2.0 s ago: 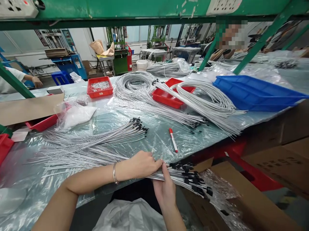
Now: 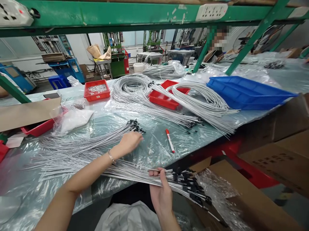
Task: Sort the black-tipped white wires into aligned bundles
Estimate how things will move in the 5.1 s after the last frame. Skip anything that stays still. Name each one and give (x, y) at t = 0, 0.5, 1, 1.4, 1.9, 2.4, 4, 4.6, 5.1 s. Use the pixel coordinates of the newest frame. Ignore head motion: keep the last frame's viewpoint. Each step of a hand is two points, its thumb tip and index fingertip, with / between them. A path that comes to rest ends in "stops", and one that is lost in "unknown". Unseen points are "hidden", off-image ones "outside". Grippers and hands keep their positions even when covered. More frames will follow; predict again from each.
left hand: (143, 142)/(140, 143) (139, 135)/(139, 138) (140, 140)/(137, 142) (132, 132)/(129, 134) (139, 130)/(136, 133) (158, 170)/(156, 171) unknown
right hand: (163, 170)/(159, 171) (164, 169)/(160, 172) (163, 170)/(159, 170) (164, 169)/(161, 174) (162, 167)/(162, 171) (164, 167)/(160, 168) (165, 167)/(162, 168) (161, 161)/(160, 156) (163, 164)/(159, 165)

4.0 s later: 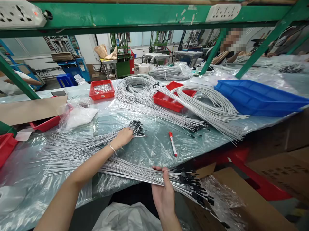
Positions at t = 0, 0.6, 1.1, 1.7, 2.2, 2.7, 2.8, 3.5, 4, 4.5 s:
right hand: (167, 170)/(163, 170) (163, 163)/(161, 158) (165, 166)/(161, 167) (163, 166)/(161, 161) (163, 167)/(160, 165) (164, 169)/(160, 168) (164, 169)/(160, 169) (166, 170)/(162, 172) (166, 171)/(163, 172) (164, 169)/(163, 171)

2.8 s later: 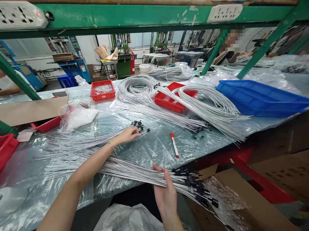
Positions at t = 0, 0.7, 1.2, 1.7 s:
left hand: (141, 135)/(137, 137) (153, 159)/(147, 159) (135, 136)/(133, 137) (132, 129)/(130, 132)

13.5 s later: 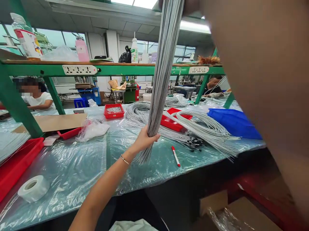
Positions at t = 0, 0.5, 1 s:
large bundle of black-tipped white wires: (163, 71) (165, 67) (185, 68)
left hand: (159, 136)/(157, 132) (158, 138)/(155, 135) (170, 143)/(167, 143)

